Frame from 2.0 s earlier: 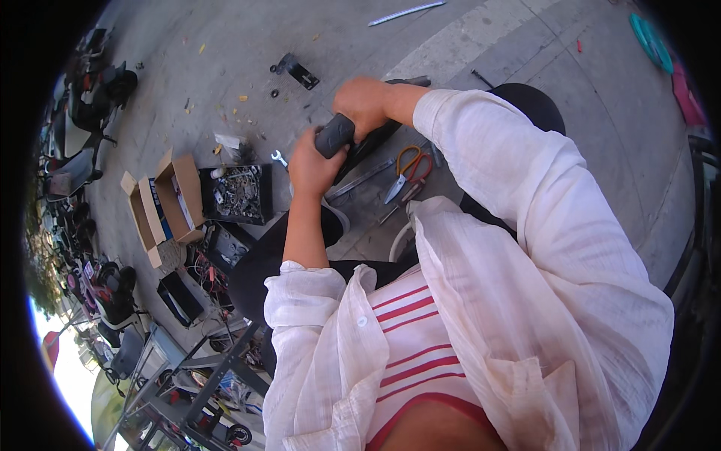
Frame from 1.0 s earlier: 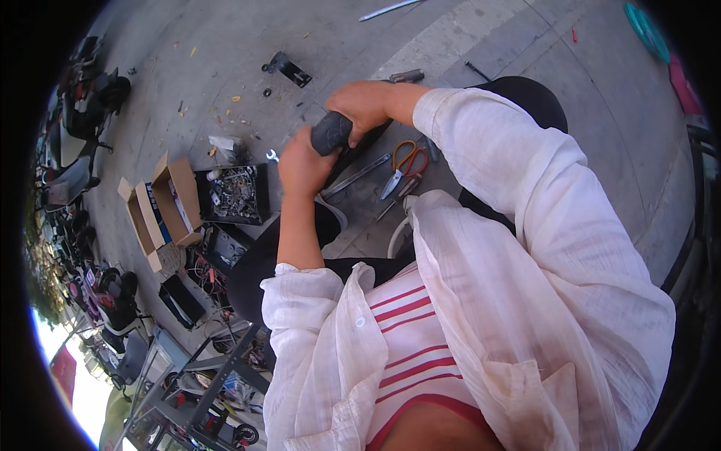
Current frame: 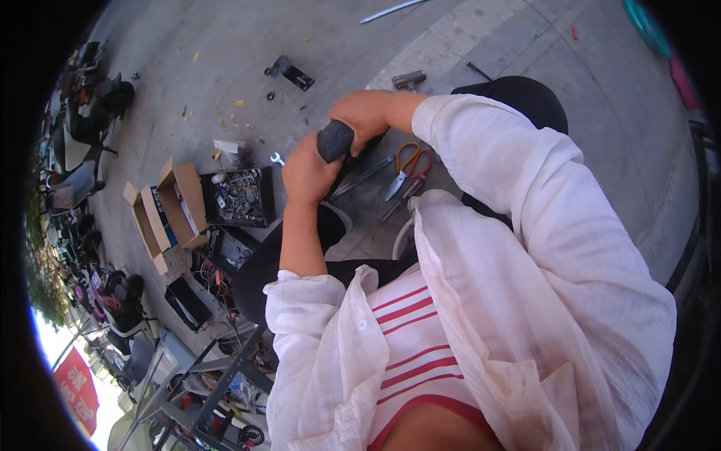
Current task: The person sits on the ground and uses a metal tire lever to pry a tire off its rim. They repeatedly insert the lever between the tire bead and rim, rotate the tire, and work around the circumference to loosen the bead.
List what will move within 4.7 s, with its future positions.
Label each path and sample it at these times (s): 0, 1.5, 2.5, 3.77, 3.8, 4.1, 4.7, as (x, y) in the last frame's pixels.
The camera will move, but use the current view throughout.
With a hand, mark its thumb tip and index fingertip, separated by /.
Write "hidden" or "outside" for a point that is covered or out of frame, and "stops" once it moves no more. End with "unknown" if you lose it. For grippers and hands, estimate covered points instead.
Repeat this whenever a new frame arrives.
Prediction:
black scooter wheel with tire: (344, 141) (331, 148) (331, 145) (343, 134) (344, 133) (343, 146) (337, 128)
left hand: (340, 156)/(323, 138) (322, 164)/(300, 150) (323, 160)/(301, 148) (330, 157)/(311, 152) (327, 159)/(309, 153) (334, 182)/(304, 172) (344, 212)/(327, 190)
right hand: (357, 152)/(344, 130) (352, 154)/(337, 127) (356, 149)/(338, 125) (340, 155)/(322, 121) (338, 158)/(317, 119) (351, 103)/(342, 119) (304, 137)/(315, 122)

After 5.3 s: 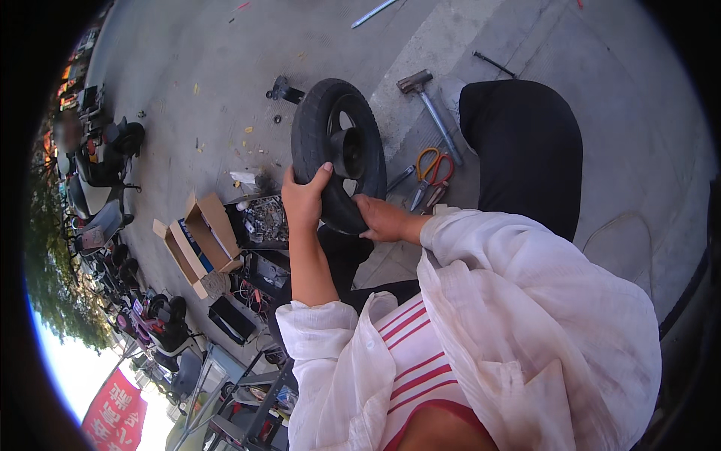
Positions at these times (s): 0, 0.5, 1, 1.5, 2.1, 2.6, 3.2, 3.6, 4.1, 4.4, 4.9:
black scooter wheel with tire: (339, 153) (319, 158) (322, 152) (325, 146) (325, 155) (324, 175) (340, 179) stops
shiny metal tire lever: (374, 12) (374, 12) (374, 12) (383, 12) (394, 34) (400, 117) (390, 144) (353, 135) (363, 139) (383, 144) (389, 148)
left hand: (325, 164)/(306, 162) (294, 165)/(281, 172) (313, 186)/(288, 185) (325, 186)/(292, 188) (320, 183)/(292, 187) (308, 211)/(288, 205) (347, 219)/(311, 208) (347, 211)/(310, 200) (349, 212)/(311, 202) (344, 211)/(307, 201) (339, 204)/(305, 203)
right hand: (363, 234)/(354, 200) (395, 189)/(400, 176) (420, 38)/(420, 30) (402, 14)/(399, 10) (406, 39)/(403, 38) (396, 93)/(394, 86) (387, 132)/(380, 132) (362, 132)/(360, 127) (368, 132)/(372, 125) (382, 136)/(388, 127) (386, 139)/(391, 128)

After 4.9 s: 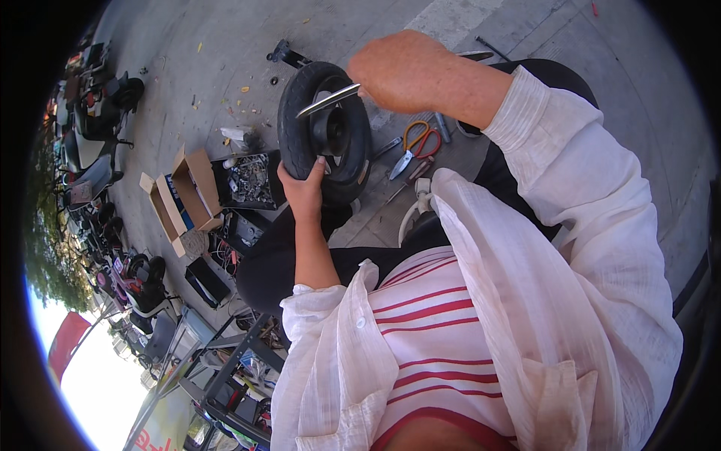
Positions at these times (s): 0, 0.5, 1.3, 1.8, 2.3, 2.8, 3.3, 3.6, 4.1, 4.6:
black scooter wheel with tire: (324, 132) (324, 133) (324, 135) (324, 146) (328, 148) (319, 137) (314, 123) (316, 118) (322, 107) (321, 101)
shiny metal tire lever: (366, 85) (367, 82) (369, 94) (355, 123) (350, 125) (374, 135) (380, 176) (383, 195) (384, 177) (377, 177)
right hand: (370, 90)/(378, 82) (372, 86)/(380, 78) (374, 105)/(374, 104) (354, 143)/(358, 144) (350, 152)/(352, 153) (370, 150)/(379, 142) (392, 193)/(402, 184) (390, 220)/(403, 210) (387, 193)/(397, 191) (387, 198)/(392, 191)

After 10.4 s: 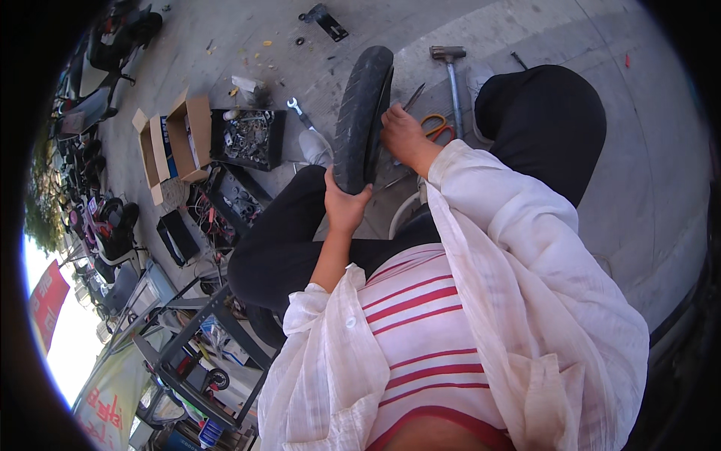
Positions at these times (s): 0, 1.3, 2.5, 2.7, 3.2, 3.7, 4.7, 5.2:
black scooter wheel with tire: (362, 120) (353, 117) (351, 115) (351, 115) (353, 115) (344, 102) (353, 70) (359, 77)
shiny metal tire lever: (402, 110) hidden (385, 116) (383, 115) (387, 121) (407, 119) (419, 73) outside
left hand: (370, 186)/(333, 165) (359, 181)/(325, 161) (359, 178)/(329, 160) (360, 179)/(328, 159) (361, 179)/(327, 159) (340, 153)/(313, 141) (361, 102)/(314, 83) (345, 109)/(309, 80)
right hand: (388, 138)/(392, 134) (380, 142)/(382, 136) (373, 107)/(377, 117) (369, 108)/(375, 120) (374, 107)/(375, 120) (403, 108)/(396, 117) (400, 43)/(405, 37) outside

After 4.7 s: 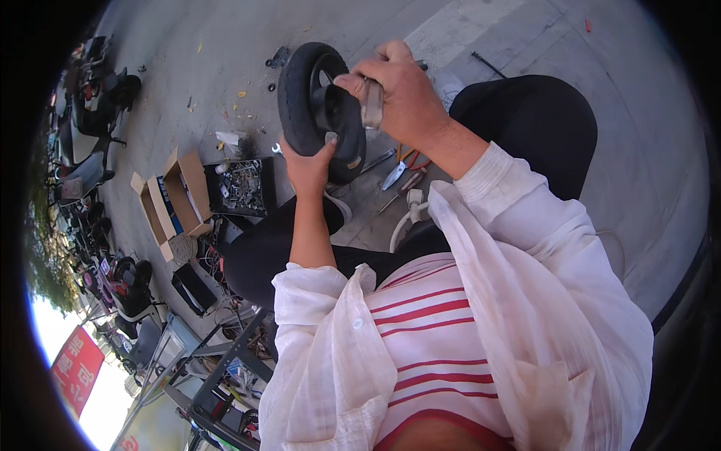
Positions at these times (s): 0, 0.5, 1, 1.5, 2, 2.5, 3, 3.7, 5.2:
black scooter wheel with tire: (320, 110) (328, 116) (323, 113) (321, 109) (319, 111) (318, 118) (320, 124) (317, 109) (359, 126)
shiny metal tire lever: (372, 107) outside (343, 18) (347, 52) (348, 70) (340, 80) (353, 89) (365, 98) hidden
left hand: (334, 140)/(288, 130) (321, 149)/(283, 128) (306, 115)/(282, 111) (292, 115)/(279, 111) (295, 118)/(282, 113) (297, 125)/(278, 115) (302, 123)/(282, 113) (297, 117)/(272, 110) (365, 173)/(331, 143)
right hand: (346, 84)/(352, 75) outside/(346, 1) (340, 15)/(315, 11) (379, 58)/(365, 52) (388, 70)/(382, 67) (373, 85)/(366, 80) (357, 99)/(347, 87) (374, 104)/(378, 99) (394, 150)/(396, 142)

